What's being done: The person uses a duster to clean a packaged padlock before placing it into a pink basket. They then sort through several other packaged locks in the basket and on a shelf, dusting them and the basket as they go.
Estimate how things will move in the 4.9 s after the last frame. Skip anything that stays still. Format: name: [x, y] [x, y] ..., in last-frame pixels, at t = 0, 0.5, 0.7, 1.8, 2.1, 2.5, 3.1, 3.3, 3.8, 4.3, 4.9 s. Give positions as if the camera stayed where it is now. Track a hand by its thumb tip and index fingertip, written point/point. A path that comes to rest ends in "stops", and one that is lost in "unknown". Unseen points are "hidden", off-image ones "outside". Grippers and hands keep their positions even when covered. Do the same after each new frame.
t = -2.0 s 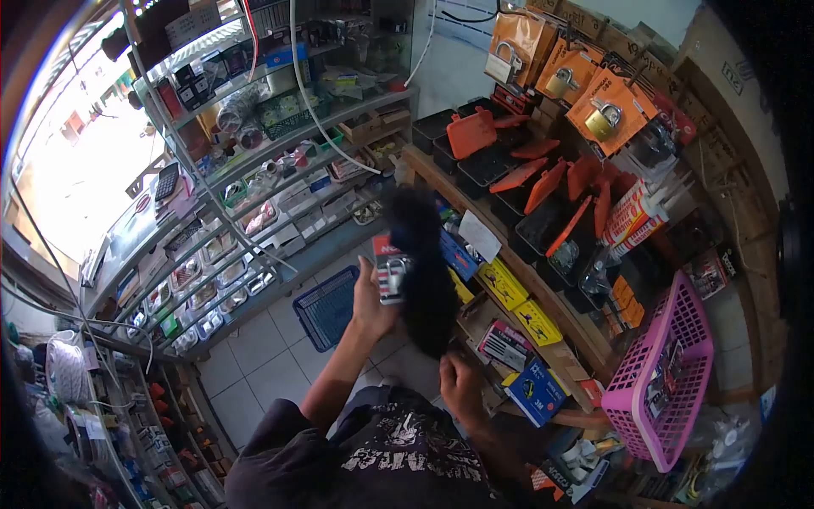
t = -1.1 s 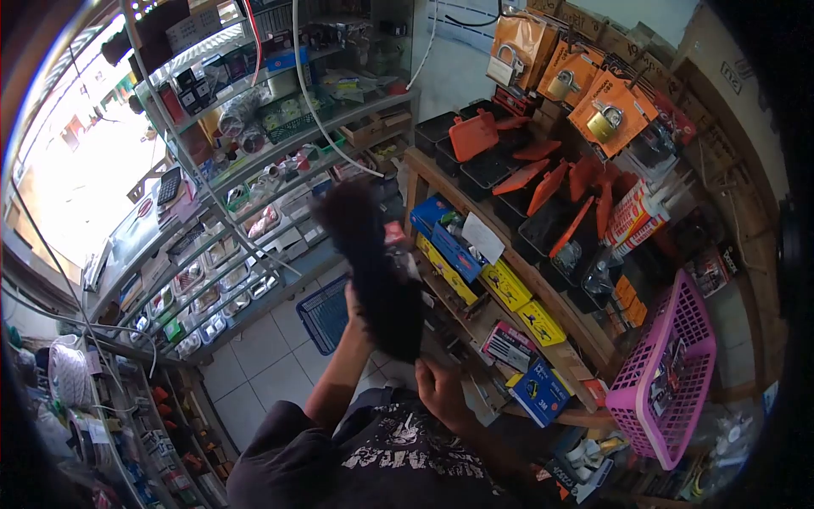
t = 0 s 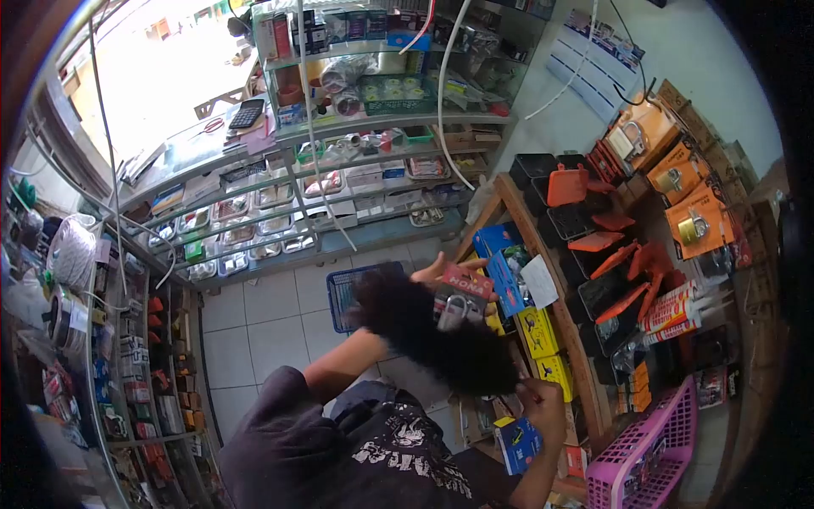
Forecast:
black and blue feather duster: [439, 337] [439, 335] [418, 309] [473, 278] [539, 292] [466, 275] [419, 308] [425, 309] [413, 313] [429, 324] [453, 323]
red HONA packaged padlock: [460, 298] [439, 272] [453, 272] [460, 328] [461, 338] [432, 320] [436, 267] [398, 281] [419, 249] [421, 252] [477, 293]
left hand: [440, 248]/[483, 263] [405, 227]/[459, 230] [405, 224]/[461, 217] [477, 335]/[487, 320] [445, 314]/[467, 323] [408, 287]/[451, 296] [406, 266]/[440, 266] [404, 257]/[432, 253] [389, 241]/[419, 234] [393, 235]/[430, 228] [453, 276]/[482, 282]
right hand: [520, 385]/[521, 384] [516, 386]/[519, 388] [494, 380]/[496, 394] [464, 368]/[480, 358] [467, 359]/[472, 363] [474, 362]/[471, 365] [454, 380]/[450, 388] [451, 380]/[447, 391] [448, 388]/[443, 401] [456, 399]/[453, 417] [468, 399]/[460, 414]

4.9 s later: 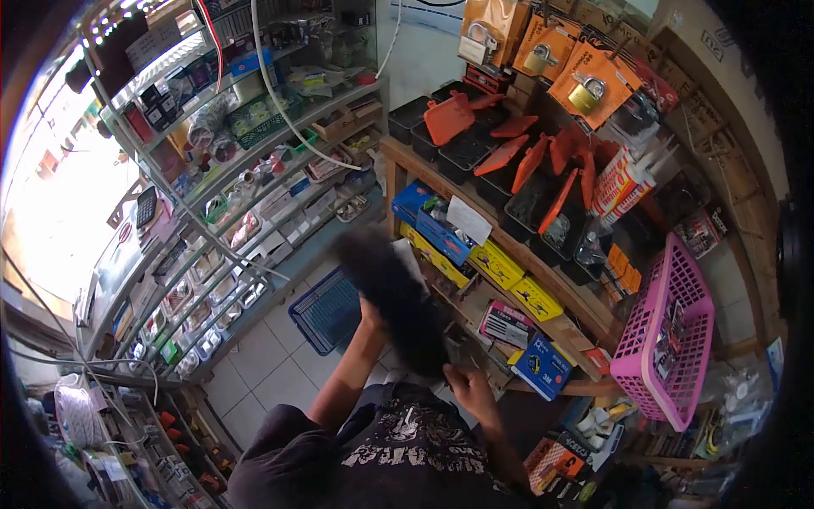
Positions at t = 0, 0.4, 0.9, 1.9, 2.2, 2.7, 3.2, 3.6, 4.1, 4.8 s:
black and blue feather duster: [397, 304] [423, 292] [444, 329] [706, 349] stops
red HONA packaged padlock: [404, 265] [388, 267] [429, 270] [456, 296] [498, 320] [663, 196] [647, 145] [643, 136] [635, 107] [638, 103]
left hand: [373, 261]/[404, 252] [387, 260]/[416, 253] [410, 267]/[429, 260] [442, 273]/[463, 272] [501, 299]/[496, 273] [611, 144]/[634, 119] [593, 125]/[615, 92] [599, 128]/[624, 93] [595, 130]/[626, 93] [589, 189]/[624, 153]
right hand: [451, 366]/[453, 381] [461, 359]/[464, 379] [491, 389]/[487, 405] [664, 338]/[680, 326] [490, 346]/[514, 311] [654, 223]/[665, 204] [653, 158]/[648, 146] [652, 140]/[648, 134] [641, 117]/[648, 130] [682, 290]/[696, 282]

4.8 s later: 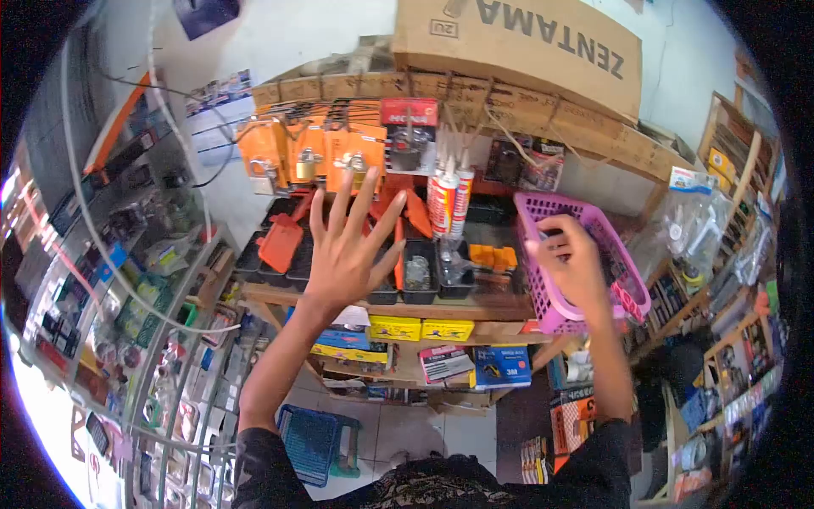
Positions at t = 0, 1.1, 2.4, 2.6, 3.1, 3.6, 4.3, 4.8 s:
black and blue feather duster: [598, 261] [654, 247] [660, 268] [658, 269] [650, 257] [624, 262] [375, 379] [367, 379]
red HONA packaged padlock: hidden hidden [575, 223] [589, 199] [493, 272] [463, 355] [383, 372] [316, 381]
left hand: [397, 243]/[402, 197] [549, 250]/[546, 241] [577, 214]/[569, 209] [581, 187]/[573, 186] [476, 242]/[483, 237] [432, 334]/[462, 327] [342, 361]/[361, 343] [283, 353]/[312, 341]
right hand: [532, 245]/[543, 227] [686, 303]/[687, 286] [686, 323]/[689, 310] [685, 329]/[688, 317] [678, 328]/[681, 318] [652, 348]/[653, 335] [445, 417]/[453, 425] [438, 412]/[445, 417]

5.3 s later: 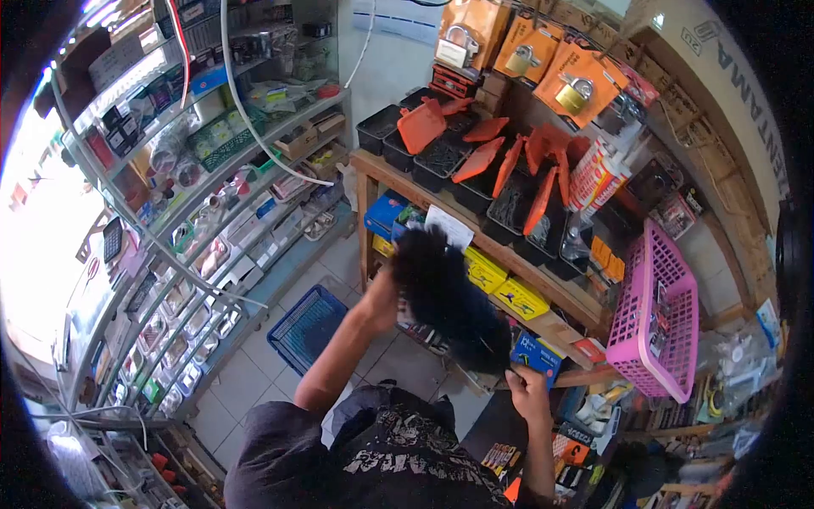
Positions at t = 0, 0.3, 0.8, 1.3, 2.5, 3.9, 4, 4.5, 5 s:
black and blue feather duster: [452, 305] [439, 305] [405, 287] [388, 296] [398, 304] [393, 299] [399, 293] [391, 283] [357, 292]
red HONA packaged padlock: [406, 309] [379, 268] hidden hidden [365, 221] [357, 280] [357, 284] [332, 283] [278, 272]
left hand: [393, 244]/[432, 256] [356, 223]/[408, 224] [382, 249]/[413, 235] [376, 246]/[397, 226] [323, 216]/[383, 202] [325, 240]/[368, 221] [318, 240]/[364, 221] [311, 268]/[329, 269] [241, 263]/[274, 237]
right hand: [508, 372]/[512, 379] [497, 376]/[502, 382] [448, 370]/[455, 386] [435, 375]/[440, 392] [461, 375]/[469, 390] [447, 368]/[448, 376] [447, 366]/[449, 376] [437, 362]/[439, 374] [414, 359]/[417, 368]

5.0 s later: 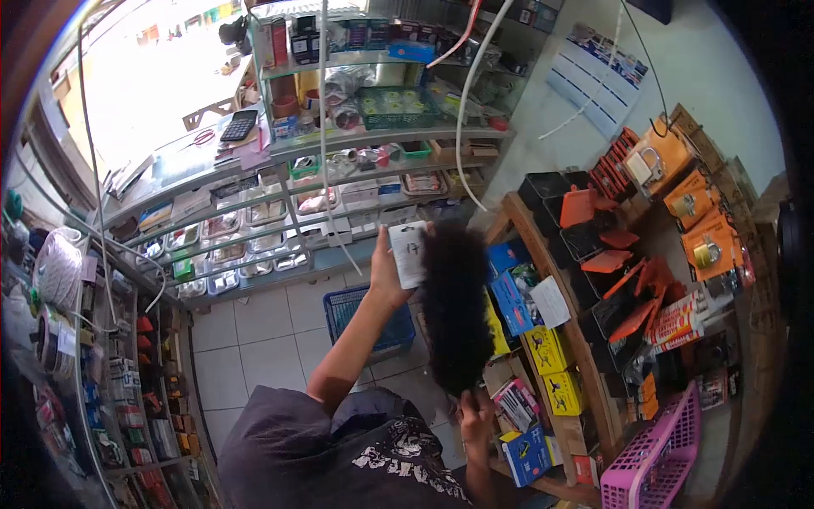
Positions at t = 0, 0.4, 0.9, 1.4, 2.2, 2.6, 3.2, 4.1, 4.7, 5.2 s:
black and blue feather duster: [457, 310] [416, 312] [425, 310] [434, 296] [453, 293] [448, 309] [674, 497] [682, 474] stops
red HONA packaged padlock: [410, 255] [408, 232] [425, 232] [450, 234] hidden hidden [470, 285] [523, 350] [722, 337] [729, 308]
left hand: [380, 226]/[426, 224] [379, 216]/[431, 214] [396, 213]/[444, 214] [423, 217]/[465, 219] [432, 240]/[467, 243] [440, 242]/[458, 242] [459, 253]/[485, 262] [526, 319]/[539, 334] [713, 326]/[707, 323] [724, 292]/[719, 296]
right hand: [468, 392]/[464, 401] [456, 388]/[456, 391] [464, 388]/[463, 394] [466, 378]/[465, 386] [458, 375]/[454, 376] [452, 387]/[451, 393] outside [564, 423]/[576, 409] [714, 365]/[714, 348] [728, 334]/[721, 318]

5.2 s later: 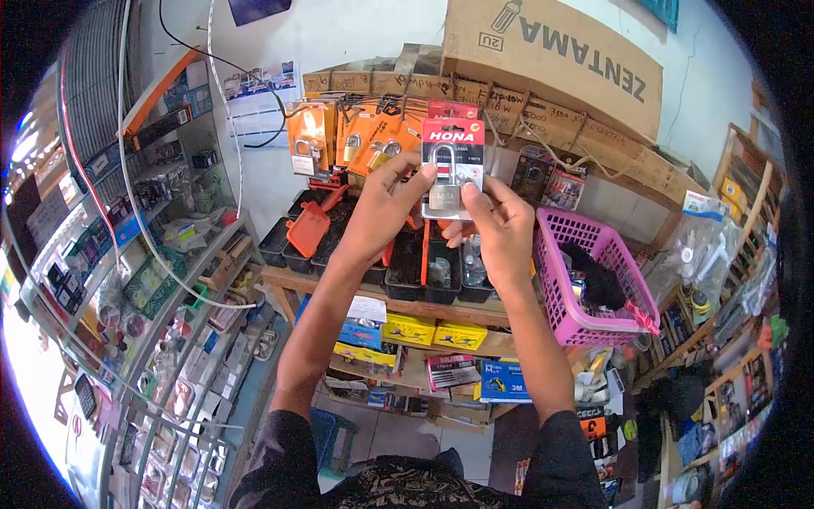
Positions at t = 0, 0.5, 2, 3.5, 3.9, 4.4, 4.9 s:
black and blue feather duster: [596, 280] [596, 280] [596, 280] [650, 255] [649, 264] [651, 267] [646, 276]
red HONA packaged padlock: [452, 169] [445, 169] [451, 142] hidden hidden hidden hidden
red HONA packaged padlock: hidden hidden hidden [570, 269] [558, 253] [585, 241] [578, 237]
left hand: [431, 167]/[437, 172] [422, 164]/[431, 168] [429, 172]/[421, 156] [572, 262]/[580, 258] [561, 243]/[561, 242] [599, 231]/[593, 228] [590, 228]/[587, 226]
right hand: [469, 188]/[454, 183] [461, 185]/[447, 182] [460, 150]/[460, 149] [679, 303]/[678, 289] [683, 310]/[685, 303] [684, 318]/[685, 312] [678, 329]/[680, 323]

